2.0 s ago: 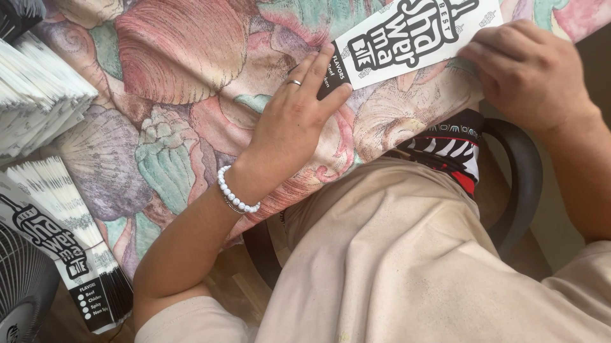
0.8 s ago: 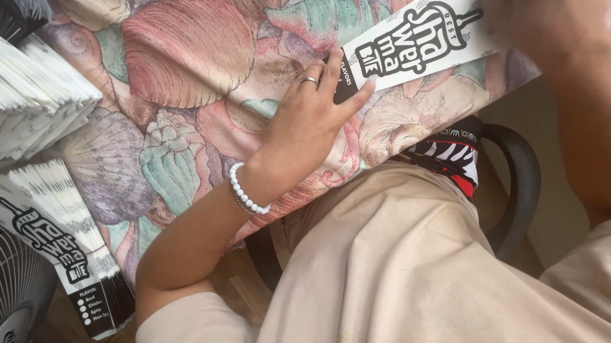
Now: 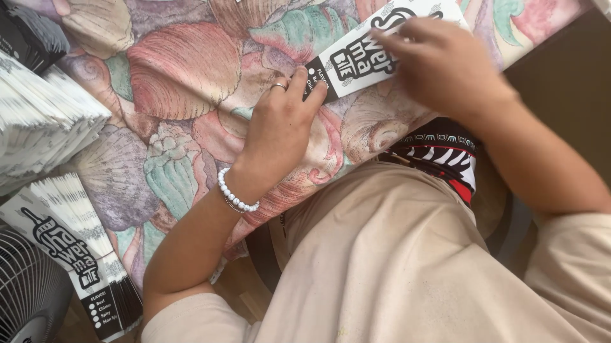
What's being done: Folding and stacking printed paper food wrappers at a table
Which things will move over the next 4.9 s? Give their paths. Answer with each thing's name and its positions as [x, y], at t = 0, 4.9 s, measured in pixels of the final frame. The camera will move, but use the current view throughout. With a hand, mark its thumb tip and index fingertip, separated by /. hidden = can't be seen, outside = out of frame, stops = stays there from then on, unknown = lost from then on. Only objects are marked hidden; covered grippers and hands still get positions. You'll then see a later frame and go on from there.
left hand: [293, 109]/[318, 89] outside
right hand: [409, 58]/[377, 37] outside

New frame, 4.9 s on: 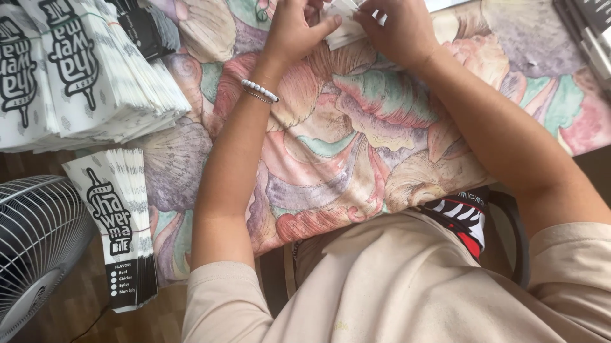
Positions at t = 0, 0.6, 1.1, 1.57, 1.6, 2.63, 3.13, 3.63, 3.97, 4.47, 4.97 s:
printed shawarma paper wrapper: [351, 14] [357, 6] outside outside outside [405, 68] [414, 90] [410, 82] [406, 76] [429, 72] [425, 68]
left hand: [341, 17]/[327, 9] [342, 10]/outside [343, 1]/[329, 5] outside outside [336, 64]/[322, 50] [326, 63]/[312, 56] [276, 86]/[367, 85] [326, 89]/[338, 63] [358, 87]/[342, 41] [346, 79]/[342, 65]
right hand: [359, 13]/[365, 19] [359, 14]/[365, 13] outside outside outside [460, 57]/[463, 43] [467, 65]/[473, 34] unknown

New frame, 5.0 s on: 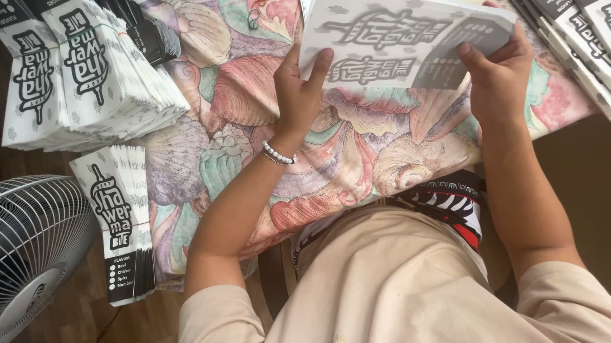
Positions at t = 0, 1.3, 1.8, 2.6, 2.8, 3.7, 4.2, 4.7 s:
printed shawarma paper wrapper: [401, 46] [396, 36] [384, 41] [387, 110] stops
left hand: [330, 55]/[327, 47] [330, 58]/[331, 50] [327, 63]/[330, 53] [325, 60]/[325, 46] [327, 60]/[331, 56] [322, 67]/[329, 61] [324, 60]/[318, 72] [299, 65]/[324, 54]

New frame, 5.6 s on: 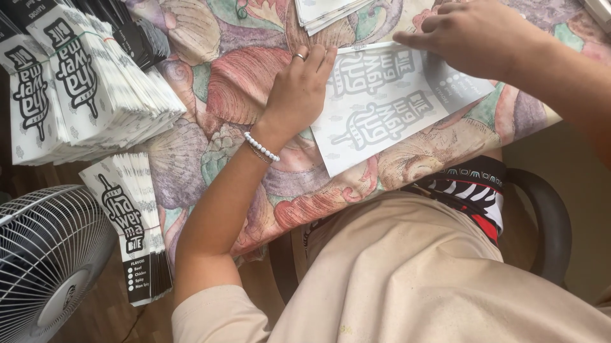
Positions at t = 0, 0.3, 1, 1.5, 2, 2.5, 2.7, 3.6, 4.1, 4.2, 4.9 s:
printed shawarma paper wrapper: [393, 99] [393, 101] [398, 100] [388, 102] [387, 97] [388, 94] [387, 93] [419, 31] [432, 63] [435, 69] [424, 76]
left hand: [314, 75]/[333, 48] [316, 71]/[348, 47] [324, 74]/[356, 46] [340, 72]/[355, 41] [324, 58]/[347, 44] [355, 61]/[346, 50] [392, 70]/[383, 32] [368, 38]/[374, 34] [313, 44]/[336, 26] [339, 61]/[337, 41] [343, 70]/[343, 66]
right hand: [445, 38]/[400, 37] [441, 38]/[394, 42] [524, 37]/[526, 55] [391, 54]/[374, 44] [430, 42]/[435, 53] [457, 37]/[454, 47] [462, 34]/[458, 47] [469, 13]/[479, 28] unknown

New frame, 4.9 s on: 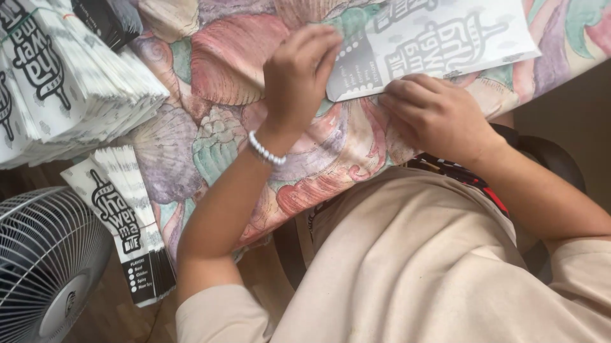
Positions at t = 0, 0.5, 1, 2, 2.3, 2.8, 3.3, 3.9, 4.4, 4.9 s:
printed shawarma paper wrapper: [430, 43] [447, 47] [438, 43] [432, 48] [433, 49] [437, 46] [437, 46] [440, 35] [429, 45] [427, 49]
left hand: [339, 43]/[339, 39] [348, 95]/[352, 88] [340, 95]/[341, 94] [337, 90]/[342, 93] [336, 91]/[341, 93] [331, 92]/[339, 97] [332, 100]/[348, 95] [335, 107]/[363, 88] [339, 110]/[382, 85] [343, 110]/[380, 85]
right hand: [385, 110]/[381, 99] [384, 106]/[383, 98] [386, 88]/[377, 87] [419, 83]/[413, 80] [442, 82]/[425, 76] [458, 75]/[452, 72] [476, 74]/[466, 69] [378, 61]/[371, 51] outside/[546, 3] [487, 74]/[458, 70]

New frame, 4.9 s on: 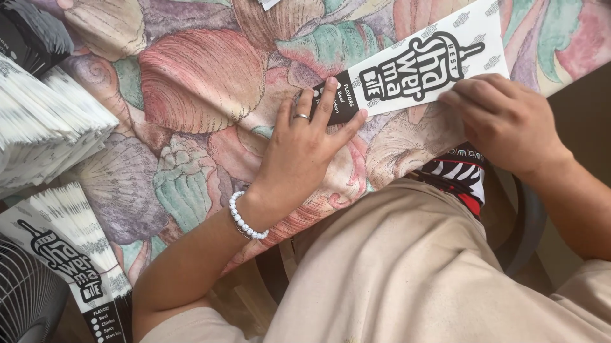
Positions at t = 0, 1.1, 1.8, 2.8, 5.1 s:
left hand: [324, 137]/[363, 111] [320, 128]/[346, 115] [314, 131]/[344, 117] [339, 106]/[344, 87] outside
right hand: [471, 99]/[441, 93] [487, 97]/[471, 87] [450, 58]/[433, 55] [468, 94]/[461, 96] outside

